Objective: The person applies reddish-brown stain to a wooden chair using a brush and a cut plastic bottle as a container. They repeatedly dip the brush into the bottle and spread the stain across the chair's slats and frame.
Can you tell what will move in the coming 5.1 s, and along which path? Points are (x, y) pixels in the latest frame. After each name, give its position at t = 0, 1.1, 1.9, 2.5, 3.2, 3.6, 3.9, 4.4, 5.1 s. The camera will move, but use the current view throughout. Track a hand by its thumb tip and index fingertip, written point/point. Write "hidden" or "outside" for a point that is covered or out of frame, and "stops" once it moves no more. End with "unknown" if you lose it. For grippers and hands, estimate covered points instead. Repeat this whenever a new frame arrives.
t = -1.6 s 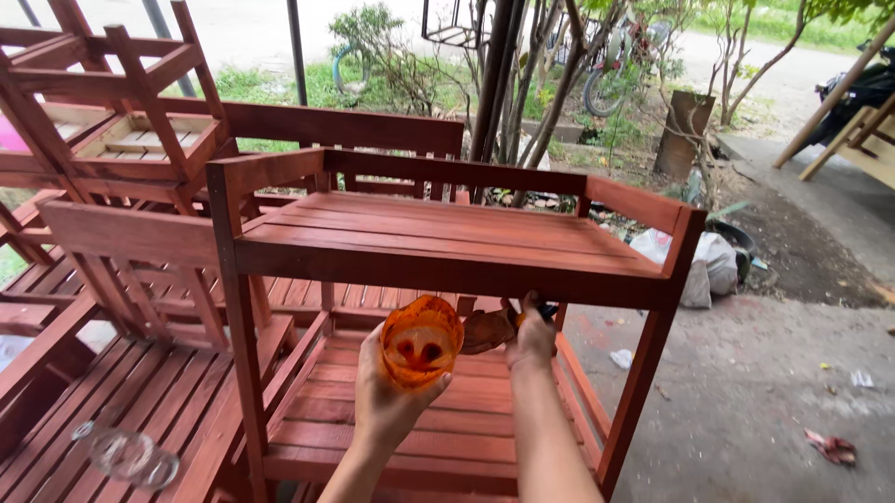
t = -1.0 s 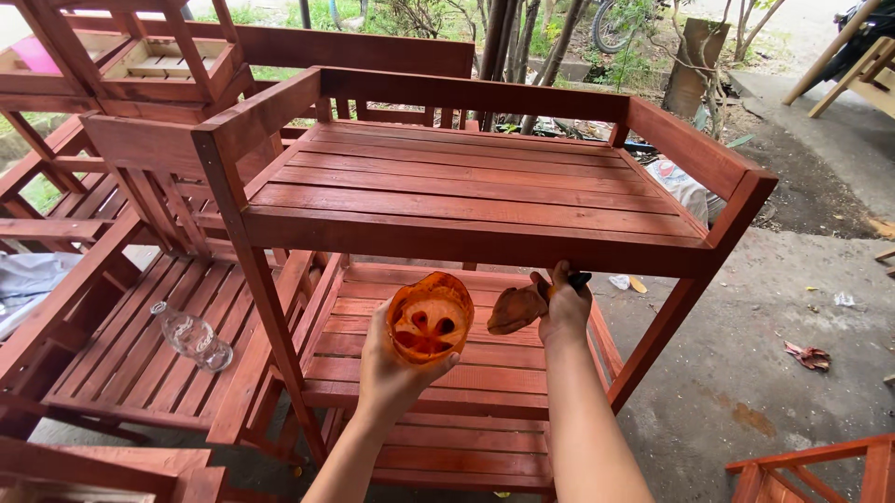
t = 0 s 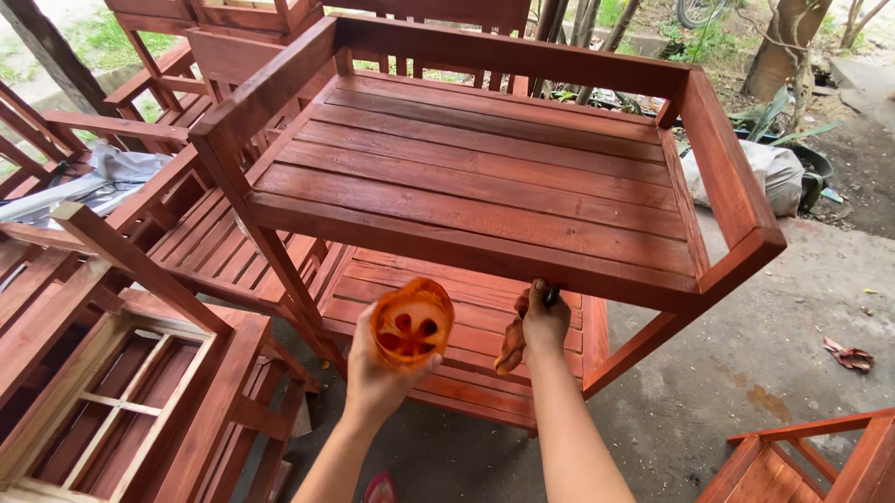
cut plastic bottle cup, orange-stained: (411, 323) outside outside outside (318, 446) (362, 371) (368, 361) (371, 363) (346, 360)
yellow and black handled brush wrapped with a rag: (523, 324) outside outside outside (375, 474) (450, 374) (434, 332) (514, 354) (510, 357)
three-tier slatted wooden shelf rack: (470, 277) (442, 290) stops
left hand: (440, 357)/(396, 303) outside/(264, 487) outside/(238, 495) outside (329, 475)/(293, 409) (370, 396)/(335, 350) (377, 375)/(348, 344) (380, 380)/(353, 345) (355, 377)/(333, 339)
right hand: (540, 274)/(528, 291) outside/(486, 485) outside outside (351, 475)/(374, 448) (450, 371)/(458, 367) (432, 327)/(437, 326) (504, 351)/(512, 349) (504, 358)/(508, 352)

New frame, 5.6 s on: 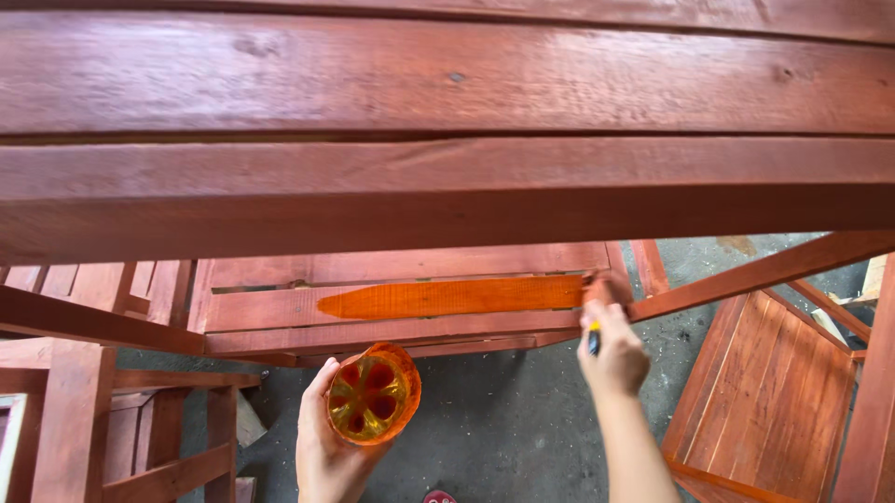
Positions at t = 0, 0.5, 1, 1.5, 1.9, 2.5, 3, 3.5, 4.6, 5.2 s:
cut plastic bottle cup, orange-stained: (372, 395) (427, 396) (388, 403) (384, 404) (311, 420) (270, 424) (180, 452) (174, 437) (157, 427) (155, 446)
yellow and black handled brush wrapped with a rag: (600, 310) (616, 298) (598, 343) (605, 321) (427, 342) (560, 311) (254, 339) (338, 312) (265, 365) (276, 365)
left hand: (400, 425)/(335, 366) (456, 430)/(389, 370) (419, 432)/(345, 382) (413, 431)/(340, 383) (350, 438)/(264, 408) (311, 438)/(221, 418) (226, 460)/(121, 452) (216, 449)/(121, 429) (194, 441)/(103, 418) (196, 463)/(102, 438)
right hand: (574, 316)/(573, 303) (599, 315)/(601, 297) (573, 357)/(574, 340) (588, 343)/(585, 325) (413, 359)/(417, 342) (560, 308)/(567, 297) (248, 350)/(235, 334) (327, 329)/(323, 309) (263, 385)/(240, 372) (274, 388)/(256, 375)

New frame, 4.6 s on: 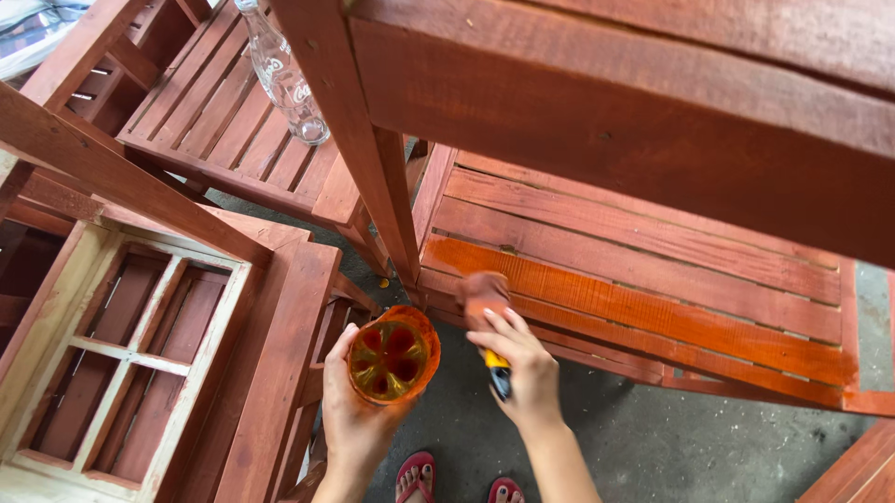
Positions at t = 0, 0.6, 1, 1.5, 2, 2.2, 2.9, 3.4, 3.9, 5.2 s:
cut plastic bottle cup, orange-stained: (393, 356) (384, 373) (390, 371) (410, 378) (404, 372) (462, 375) (669, 405) (707, 406) (610, 294) (601, 325)
yellow and black handled brush wrapped with a rag: (489, 331) (496, 334) (528, 362) (724, 360) (471, 273) (607, 311) outside (761, 440) (756, 298) (799, 335)
left hand: (420, 383)/(353, 330) (414, 404)/(345, 347) (419, 404)/(353, 345) (436, 409)/(376, 343) (428, 405)/(370, 344) (485, 409)/(432, 341) (665, 431)/(647, 364) (686, 405)/(696, 364) (619, 332)/(579, 270) (609, 356)/(572, 291)
right hand: (481, 351)/(468, 330) (486, 356)/(476, 337) (529, 381)/(518, 361) (704, 361)/(714, 344) (467, 274)/(470, 260) (609, 307)/(612, 300) outside (737, 436)/(739, 410) (782, 300)/(772, 289) (782, 358)/(783, 334)

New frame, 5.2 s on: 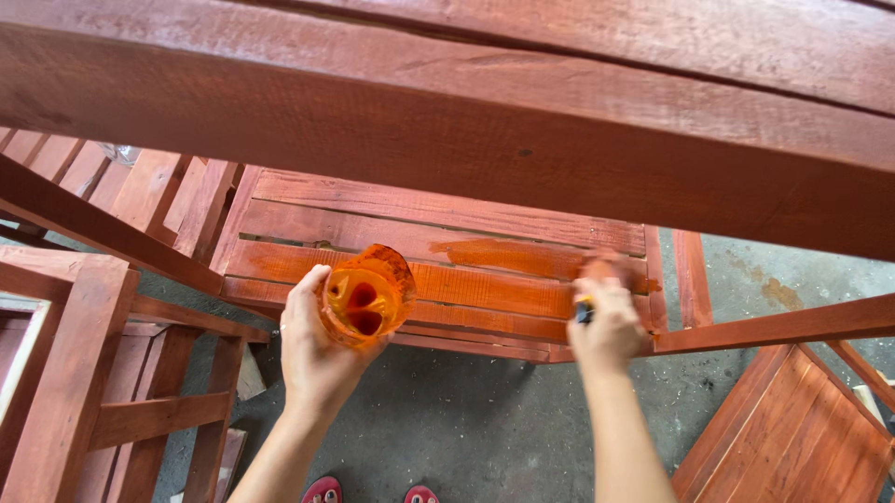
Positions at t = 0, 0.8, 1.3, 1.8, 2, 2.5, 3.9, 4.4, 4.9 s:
cut plastic bottle cup, orange-stained: (366, 298) (245, 333) (161, 346) (155, 339) (164, 328) (153, 331) (140, 340) (135, 334) (264, 331)
yellow and black handled brush wrapped with a rag: (594, 284) (345, 263) (506, 286) (286, 258) (450, 272) (307, 242) (236, 244) (231, 242) (456, 271)
left hand: (385, 329)/(324, 265) (283, 354)/(192, 311) (199, 366)/(97, 322) (190, 362)/(96, 312) (194, 355)/(109, 301) (184, 355)/(97, 301) (167, 366)/(80, 316) (165, 359)/(79, 309) (290, 357)/(215, 300)
right hand: (585, 308)/(581, 285) (345, 295)/(328, 271) (495, 297)/(497, 281) (287, 269)/(274, 253) (443, 280)/(444, 263) (310, 264)/(297, 247) (245, 251)/(218, 240) (239, 256)/(218, 243) (454, 288)/(447, 269)

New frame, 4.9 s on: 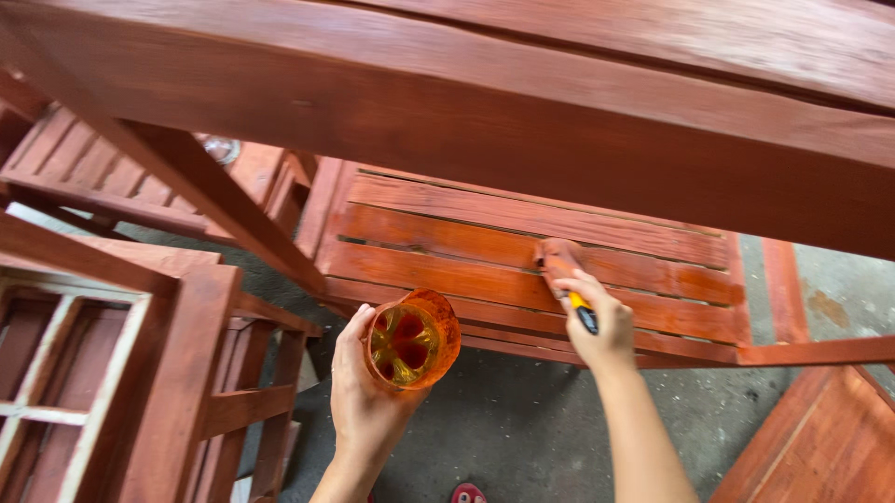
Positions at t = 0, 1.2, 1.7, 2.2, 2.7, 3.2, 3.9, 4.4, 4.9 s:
cut plastic bottle cup, orange-stained: (411, 341) (601, 358) (615, 357) (547, 272) (507, 257) (487, 284) (523, 297) (553, 288) (502, 289)
yellow and black handled brush wrapped with a rag: (568, 284) (739, 347) (672, 375) (656, 282) (634, 247) (613, 254) (675, 258) (704, 273) (718, 263)
left hand: (431, 367)/(369, 310) (602, 384)/(570, 322) (600, 369)/(592, 318) (554, 298)/(521, 245) (519, 291)/(469, 233) (498, 316)/(448, 258) (536, 325)/(492, 268) (565, 321)/(519, 258) (520, 320)/(465, 263)
right hand: (564, 301)/(559, 282) (735, 363)/(742, 342) (650, 378)/(637, 357) (683, 285)/(674, 266) (654, 247)/(658, 237) (596, 255)/(602, 246) (656, 257)/(654, 249) (692, 283)/(694, 273) (713, 267)/(716, 257)

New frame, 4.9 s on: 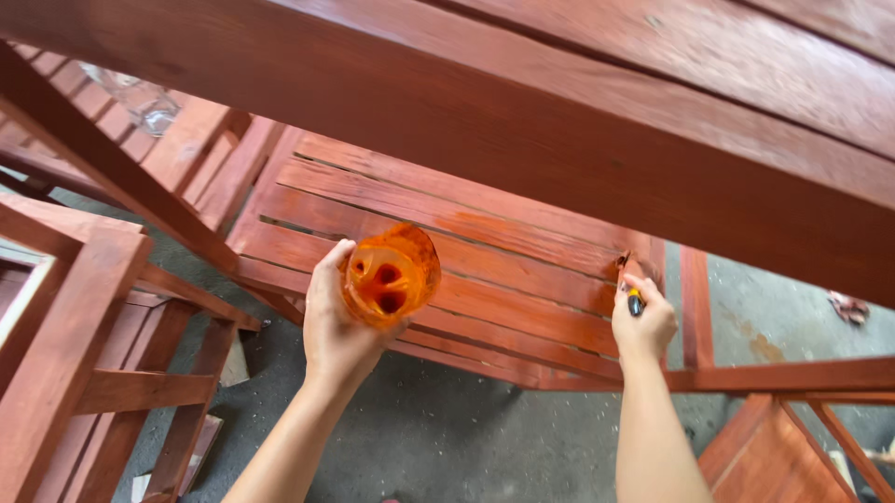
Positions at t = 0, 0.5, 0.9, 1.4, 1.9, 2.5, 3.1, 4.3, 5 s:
cut plastic bottle cup, orange-stained: (390, 275) (258, 281) (250, 271) (196, 299) (177, 297) (176, 285) (272, 302) (447, 315) (441, 335)
yellow and black handled brush wrapped with a rag: (635, 284) (324, 201) (533, 246) (274, 194) (402, 236) (327, 193) (398, 226) (608, 327) (478, 362)
left hand: (408, 311)/(351, 243) (283, 313)/(207, 260) (266, 304)/(196, 239) (215, 321)/(147, 263) (201, 324)/(133, 261) (196, 313)/(131, 250) (285, 332)/(229, 265) (453, 348)/(410, 275) (421, 336)/(410, 287)
right hand: (630, 287)/(634, 278) (319, 207)/(313, 194) (522, 249)/(527, 237) (266, 204)/(252, 189) (392, 240)/(393, 227) (319, 196)/(315, 189) (396, 245)/(390, 229) (618, 336)/(621, 316) (460, 360)/(455, 335)

